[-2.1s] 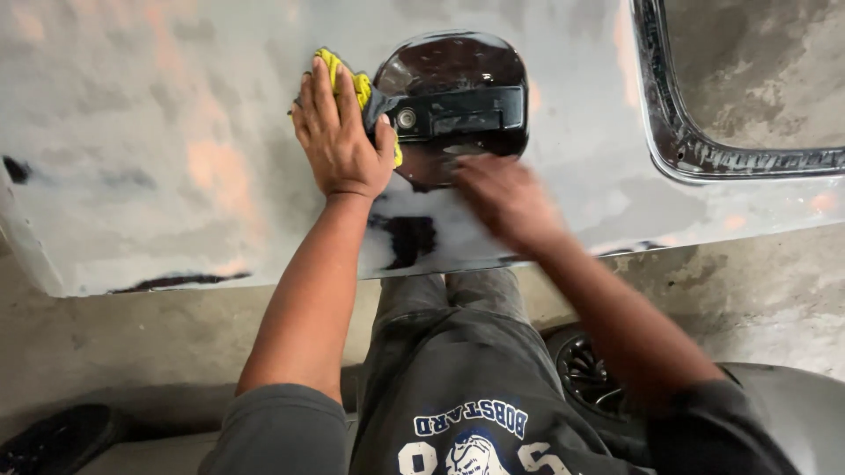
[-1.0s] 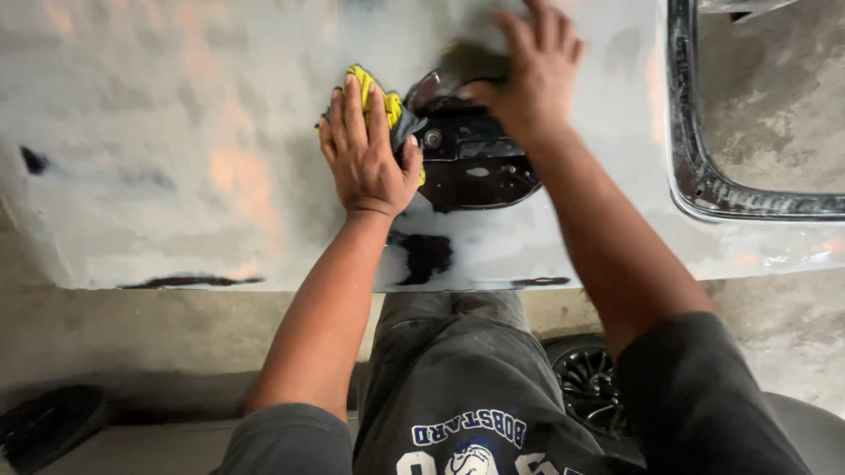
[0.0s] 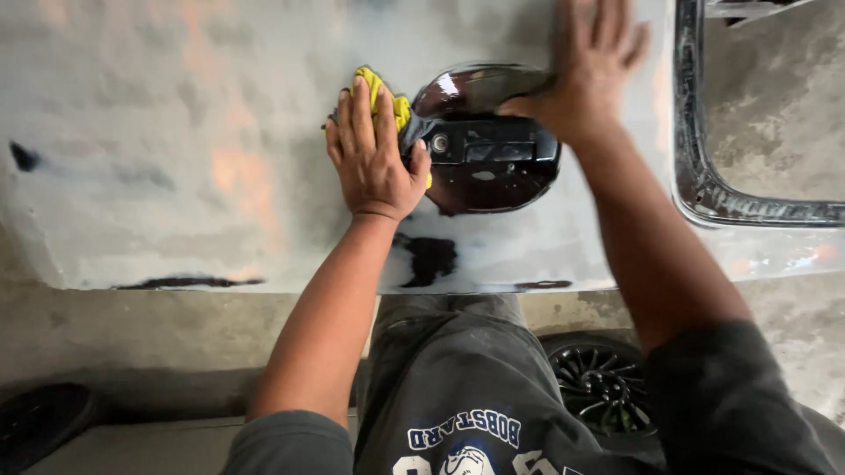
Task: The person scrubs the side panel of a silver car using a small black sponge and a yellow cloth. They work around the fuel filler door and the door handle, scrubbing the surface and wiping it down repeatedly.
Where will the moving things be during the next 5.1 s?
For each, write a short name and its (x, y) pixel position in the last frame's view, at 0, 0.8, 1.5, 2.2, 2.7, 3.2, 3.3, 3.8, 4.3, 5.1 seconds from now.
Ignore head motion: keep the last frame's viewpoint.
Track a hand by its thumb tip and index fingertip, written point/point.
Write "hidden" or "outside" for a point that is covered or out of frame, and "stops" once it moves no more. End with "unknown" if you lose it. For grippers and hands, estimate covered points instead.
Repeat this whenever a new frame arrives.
small black sponge: (512, 87) (453, 85) (537, 74) (532, 80) (529, 80) (474, 86) (539, 84) (503, 68) (440, 46) (527, 81)
right hand: (508, 109)/outside (461, 110)/outside (530, 98)/outside (526, 100)/(606, 4) (527, 104)/outside (480, 107)/outside (532, 101)/outside (503, 91)/outside (455, 71)/outside (520, 109)/(574, 2)

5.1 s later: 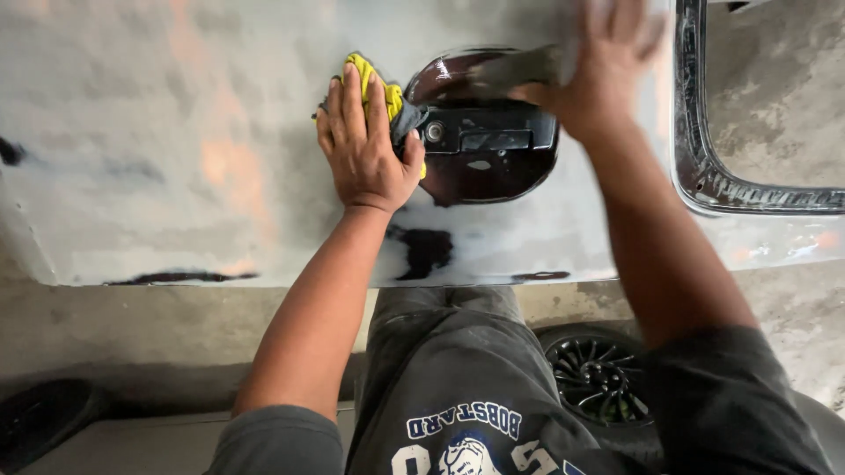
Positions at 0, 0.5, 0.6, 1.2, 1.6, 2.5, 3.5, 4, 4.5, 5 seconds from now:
yellow and gray cloth: (376, 107) (378, 106) (380, 109) (569, 67) (613, 210) (501, 266) (516, 251) (512, 245) stops
small black sponge: (518, 70) (458, 71) (526, 63) (624, 166) (687, 244) (674, 254) (593, 272) (546, 265) (559, 238) (571, 256)
left hand: (414, 134)/(373, 76) (415, 132)/(374, 74) (415, 132)/(374, 75) (593, 111)/(595, 44) (606, 238)/(636, 200) (525, 264)/(506, 236) (533, 256)/(514, 222) stops
right hand: (512, 99)/outside (466, 95)/outside (516, 94)/outside (615, 194)/(629, 165) (651, 267)/(684, 243) (619, 305)/(653, 256) (566, 325)/(584, 273) (529, 322)/(544, 271) (549, 286)/(562, 237) (557, 299)/(563, 250)

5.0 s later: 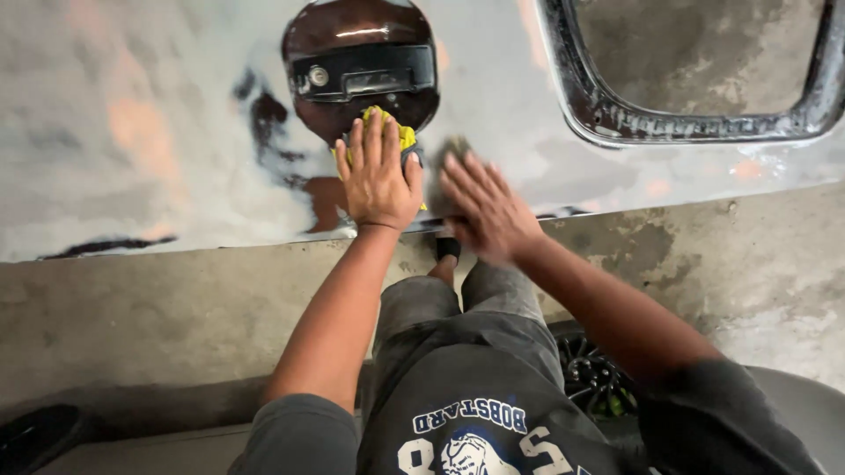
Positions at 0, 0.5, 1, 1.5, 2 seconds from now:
yellow and gray cloth: (384, 142) (387, 141) (390, 140) (433, 139) (634, 172)
small black sponge: (454, 158) (452, 166) (466, 191) (578, 175) (729, 176)
left hand: (414, 158)/(389, 116) (413, 157)/(389, 116) (413, 152)/(389, 112) (461, 153)/(434, 111) (648, 200)/(651, 150)
right hand: (448, 208)/(446, 154) (455, 218)/(451, 162) (471, 250)/(472, 194) (537, 233)/(586, 175) (714, 228)/(718, 181)

